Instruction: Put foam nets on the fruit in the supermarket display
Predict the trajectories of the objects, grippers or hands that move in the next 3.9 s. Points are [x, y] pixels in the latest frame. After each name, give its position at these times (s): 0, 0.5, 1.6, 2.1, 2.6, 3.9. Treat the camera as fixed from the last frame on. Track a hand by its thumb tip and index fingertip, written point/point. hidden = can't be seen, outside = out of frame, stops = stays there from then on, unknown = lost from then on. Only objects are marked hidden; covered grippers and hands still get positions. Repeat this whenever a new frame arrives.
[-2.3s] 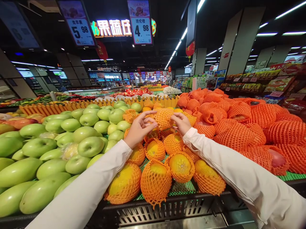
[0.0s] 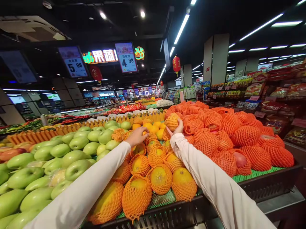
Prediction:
left hand: [149, 134]/[149, 134] [165, 138]/[163, 130] [148, 123]/[143, 121] [159, 123]/[158, 121] [167, 128]/[164, 127] [171, 131]/[175, 117]
right hand: [176, 118]/[176, 117] [177, 118]/[178, 120] [179, 119]/[180, 121] [178, 119]/[181, 121] [177, 118]/[181, 120] [167, 120]/[179, 117]

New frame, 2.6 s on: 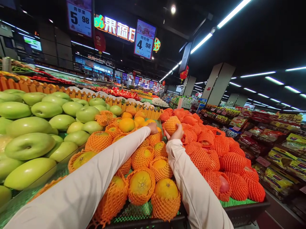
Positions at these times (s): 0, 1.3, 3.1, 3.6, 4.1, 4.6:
orange in orange foam net: [171, 125] [171, 125] [159, 133] [156, 133] [159, 133] [158, 136]
left hand: [160, 129]/[158, 127] [165, 134]/[174, 122] unknown
right hand: [177, 123]/[179, 126] [166, 122]/[178, 123] [155, 142]/[162, 139] [159, 140]/[158, 135] [166, 133]/[164, 132] [164, 130]/[163, 129]

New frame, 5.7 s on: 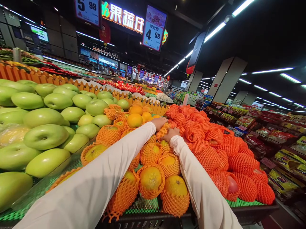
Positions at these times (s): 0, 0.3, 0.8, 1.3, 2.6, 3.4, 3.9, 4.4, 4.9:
orange: [135, 120] [135, 120] [137, 121] [146, 130] [138, 139] [139, 139] [141, 137] stops
orange foam net: [114, 112] [114, 112] [114, 112] [114, 112] [124, 111] [148, 128] [142, 133] [143, 135] [142, 136]
left hand: [160, 129]/[167, 123] [164, 125]/[167, 124] [145, 123]/[147, 113] [142, 136]/[150, 122] [129, 109]/[125, 111] [147, 122]/[147, 125] unknown
right hand: [159, 140]/[167, 132] [159, 140]/[165, 131] [160, 139]/[166, 131] [143, 141]/[147, 120] [137, 153]/[140, 129] [156, 124]/[152, 122] [149, 128]/[153, 130] [151, 135]/[152, 134] [155, 132]/[151, 129]

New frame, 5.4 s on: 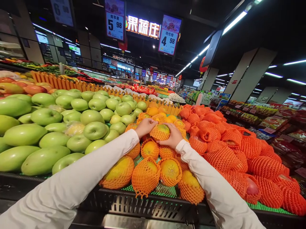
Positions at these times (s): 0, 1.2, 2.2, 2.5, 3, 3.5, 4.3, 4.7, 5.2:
orange: [161, 132] [177, 123] [176, 108] [176, 111] [171, 112] hidden hidden hidden hidden
orange foam net: [159, 133] [175, 122] [176, 108] [176, 111] [170, 112] hidden hidden hidden hidden
orange: hidden hidden hidden hidden hidden [173, 116] [160, 136] stops
orange foam net: [143, 118] [143, 118] [139, 96] [141, 97] [139, 99] [138, 99] [143, 115] [146, 119] [158, 126]
left hand: [161, 121]/[157, 123] [167, 126]/[163, 126] [148, 119]/[146, 108] [148, 119]/[148, 109] [148, 120]/[145, 109] [148, 120]/[144, 109] [147, 114]/[147, 111] [147, 111]/[150, 109] [161, 122]/[164, 114]
right hand: [157, 142]/[163, 125] [167, 128]/[183, 117] [173, 110]/[178, 102] [173, 116]/[178, 108] [171, 112]/[172, 109] [168, 112]/[172, 112] [153, 139]/[156, 129] [155, 135]/[156, 128] [169, 122]/[171, 124]

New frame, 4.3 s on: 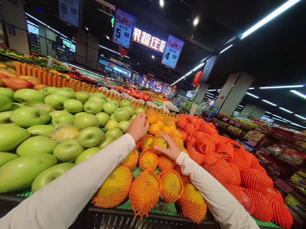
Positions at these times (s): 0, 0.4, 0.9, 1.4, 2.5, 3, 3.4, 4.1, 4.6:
orange: [160, 145] [159, 144] [160, 146] [159, 144] [158, 143] [158, 143] [159, 144] [166, 136] [167, 130]
orange foam net: [144, 123] [147, 127] [161, 136] [160, 141] [158, 141] [158, 143] [158, 145] [165, 137] [166, 130]
left hand: [147, 122]/[147, 118] [148, 119]/[151, 117] [163, 131]/[166, 123] [159, 135]/[156, 133] [157, 133]/[159, 127] [154, 134]/[157, 136] [153, 139]/[155, 140] [146, 132]/[148, 132] [146, 136]/[146, 136]
right hand: [153, 148]/[155, 137] [155, 145]/[156, 137] [171, 132]/[172, 134] [166, 138]/[169, 138] [159, 143]/[162, 143] [165, 139]/[163, 139] [158, 149]/[162, 137] [163, 137]/[168, 133] unknown

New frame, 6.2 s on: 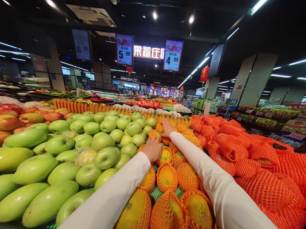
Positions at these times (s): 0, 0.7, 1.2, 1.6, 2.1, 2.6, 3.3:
orange: [166, 139] [182, 106] [183, 158] [184, 156] [199, 145] [187, 150] [172, 138]
left hand: [160, 149]/[161, 147] [168, 156]/[168, 151] [160, 145]/[162, 145] [161, 161]/[167, 149] [165, 162]/[166, 147] [175, 158]/[179, 138] [171, 144]/[168, 125]
right hand: [162, 134]/[161, 124] [177, 101]/[186, 102] [177, 154]/[182, 148] [175, 158]/[182, 148] [191, 142]/[198, 139] [179, 154]/[190, 141] [180, 187]/[182, 164]

